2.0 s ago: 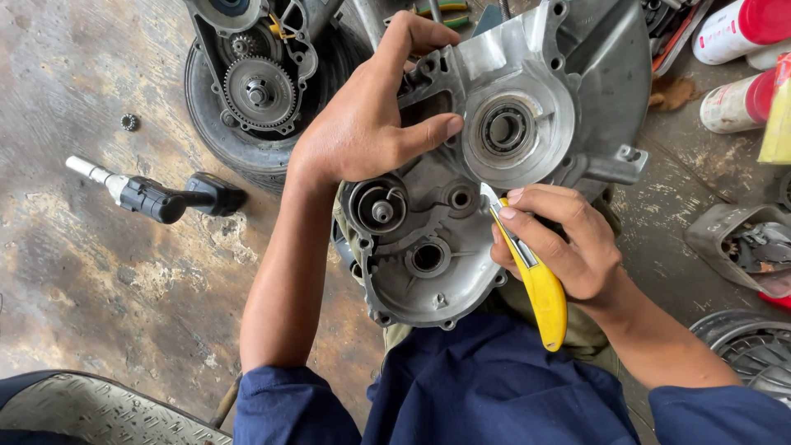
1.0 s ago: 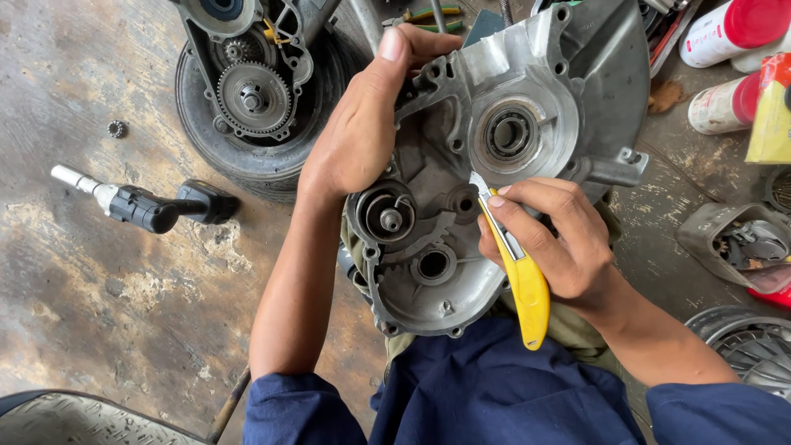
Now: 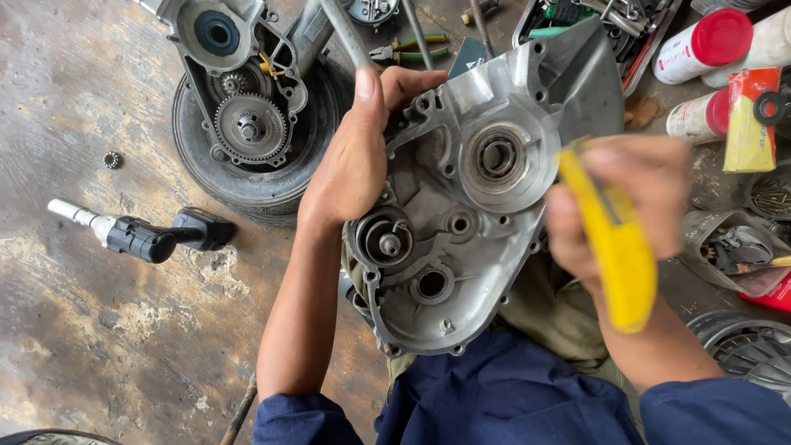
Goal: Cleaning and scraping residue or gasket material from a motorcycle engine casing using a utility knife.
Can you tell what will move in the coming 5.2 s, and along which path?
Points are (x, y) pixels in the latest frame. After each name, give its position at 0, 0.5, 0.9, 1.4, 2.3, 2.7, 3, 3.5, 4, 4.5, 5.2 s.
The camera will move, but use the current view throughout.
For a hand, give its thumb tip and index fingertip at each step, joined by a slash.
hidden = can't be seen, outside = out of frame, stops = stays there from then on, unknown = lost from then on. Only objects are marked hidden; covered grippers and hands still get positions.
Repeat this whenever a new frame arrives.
yellow utility knife: (611, 235) (562, 184) (553, 145) (537, 138) (509, 152) (495, 161) (494, 160) (536, 138) (511, 147) (499, 153) (546, 126)
left hand: (359, 73)/(448, 82) (358, 81)/(438, 84) (395, 121)/(425, 95) (387, 120)/(419, 97) (387, 122)/(419, 97) (385, 122)/(418, 96) stops
right hand: (564, 191)/(597, 153) (583, 204)/(563, 112) (507, 146)/(490, 107) (492, 132)/(470, 101) (464, 140)/(441, 121) (449, 146)/(424, 128) (450, 148)/(422, 127) (491, 126)/(473, 106) (467, 135)/(444, 117) (455, 145)/(430, 123) (499, 119)/(482, 98)

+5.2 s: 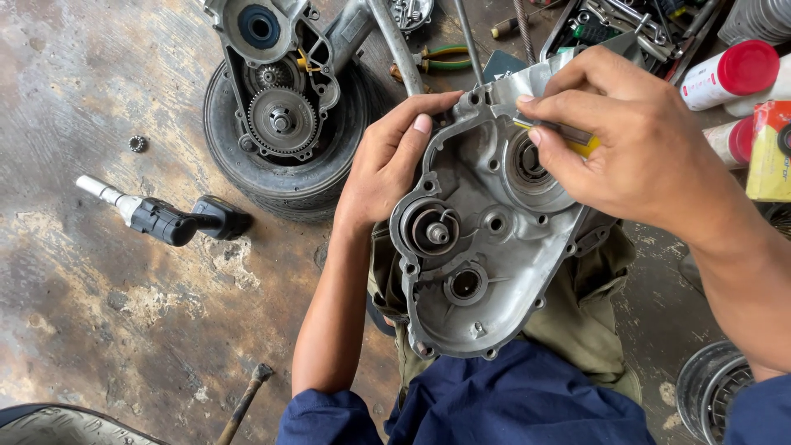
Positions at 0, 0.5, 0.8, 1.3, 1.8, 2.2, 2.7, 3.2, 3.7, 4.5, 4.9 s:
yellow utility knife: (586, 143) (525, 169) (536, 156) (524, 126) (516, 129) (516, 129) (514, 132) (516, 123) (513, 124) (515, 119) (515, 127)
right hand: (540, 133)/(526, 111) (480, 157)/(457, 137) (492, 145)/(470, 125) (478, 136)/(451, 124) (473, 157)/(444, 155) (473, 158)/(443, 152) (470, 157)/(441, 156) (469, 145)/(443, 143) (469, 148)/(441, 145) (466, 140)/(440, 136) (461, 148)/(445, 149)

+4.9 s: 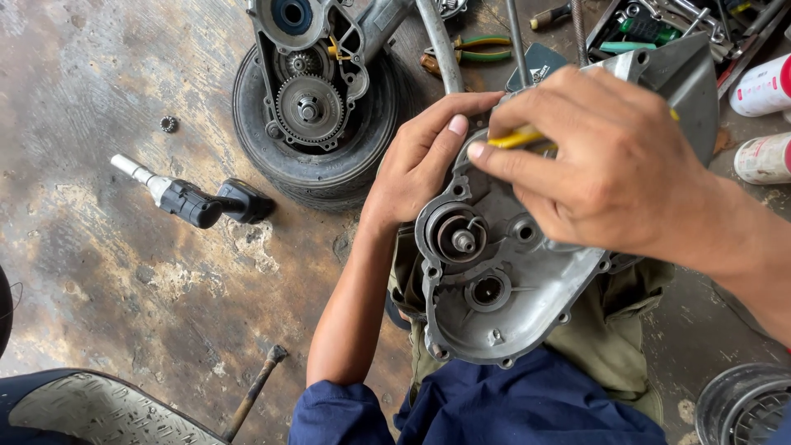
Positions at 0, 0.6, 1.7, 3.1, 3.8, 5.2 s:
yellow utility knife: (565, 130) (563, 137) (565, 141) (572, 131) (572, 131) (568, 151)
right hand: (503, 148)/(485, 149) (509, 157)/(482, 152) (507, 160)/(484, 153) (520, 150)/(495, 157) (512, 149)/(494, 159) (497, 171)/(481, 167)

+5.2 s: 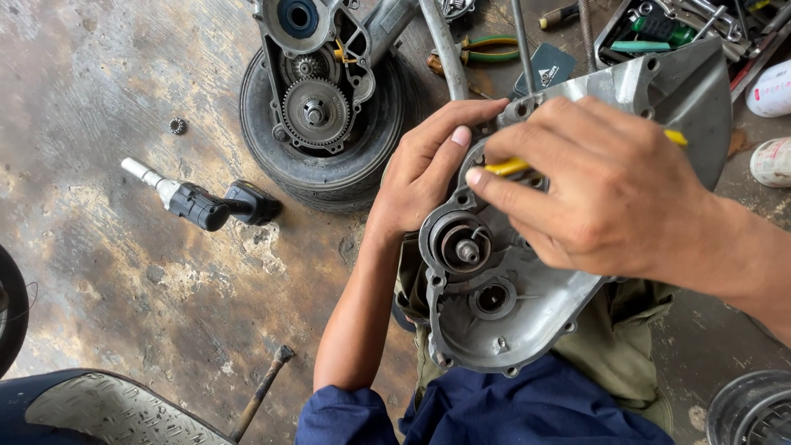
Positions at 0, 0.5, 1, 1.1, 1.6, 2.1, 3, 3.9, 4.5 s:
yellow utility knife: (571, 157) (569, 164) (566, 171) (571, 160) (569, 176) (568, 174) (572, 168) (565, 173) (573, 164)
right hand: (499, 177)/(483, 173) (492, 177)/(481, 174) (499, 193)/(481, 182) (507, 178)/(489, 172) (513, 186)/(487, 175) (499, 182)/(487, 175) (499, 177)/(490, 169) (492, 179)/(483, 169) (504, 177)/(489, 160)

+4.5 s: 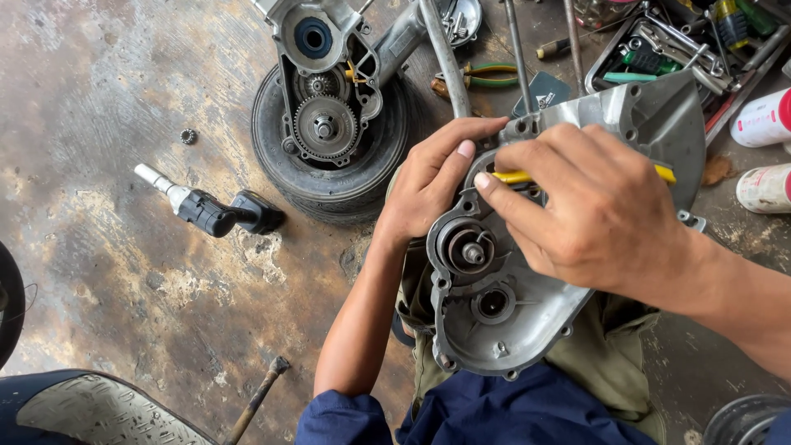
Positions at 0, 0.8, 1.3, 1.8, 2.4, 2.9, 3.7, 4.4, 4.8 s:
yellow utility knife: (567, 177) (567, 180) (566, 180) (568, 183) (565, 204) (562, 206) (569, 195) (566, 204) (573, 203)
right hand: (504, 188)/(491, 172) (499, 186)/(490, 172) (501, 188)/(487, 172) (497, 184)/(495, 172) (499, 216)/(486, 195) (493, 213)/(483, 193) (499, 199)/(489, 179) (495, 205)/(489, 190) (505, 213)/(496, 192)

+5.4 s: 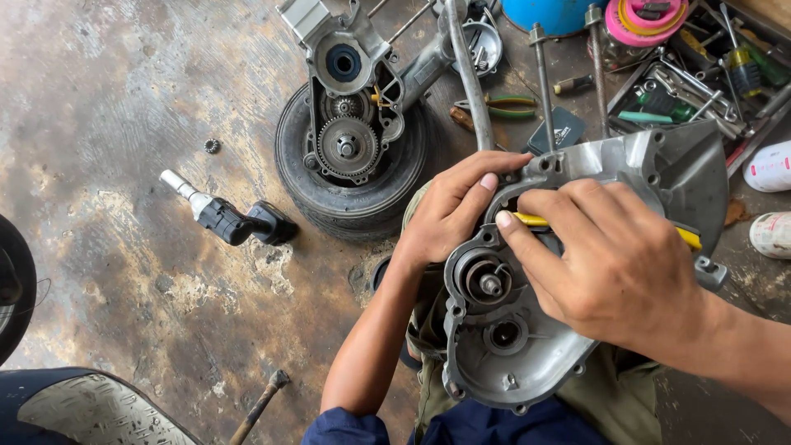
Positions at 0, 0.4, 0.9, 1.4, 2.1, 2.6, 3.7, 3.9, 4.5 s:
yellow utility knife: (590, 230) (579, 241) (580, 239) (585, 234) (588, 228) (590, 226) (581, 249) (586, 246) (591, 233)
right hand: (521, 232)/(518, 216) (512, 242)/(508, 226) (513, 240)/(508, 224) (515, 229)/(513, 215) (517, 218)/(514, 206) (523, 226)/(514, 208) (517, 249)/(511, 233) (522, 244)/(514, 226) (524, 235)/(515, 213)

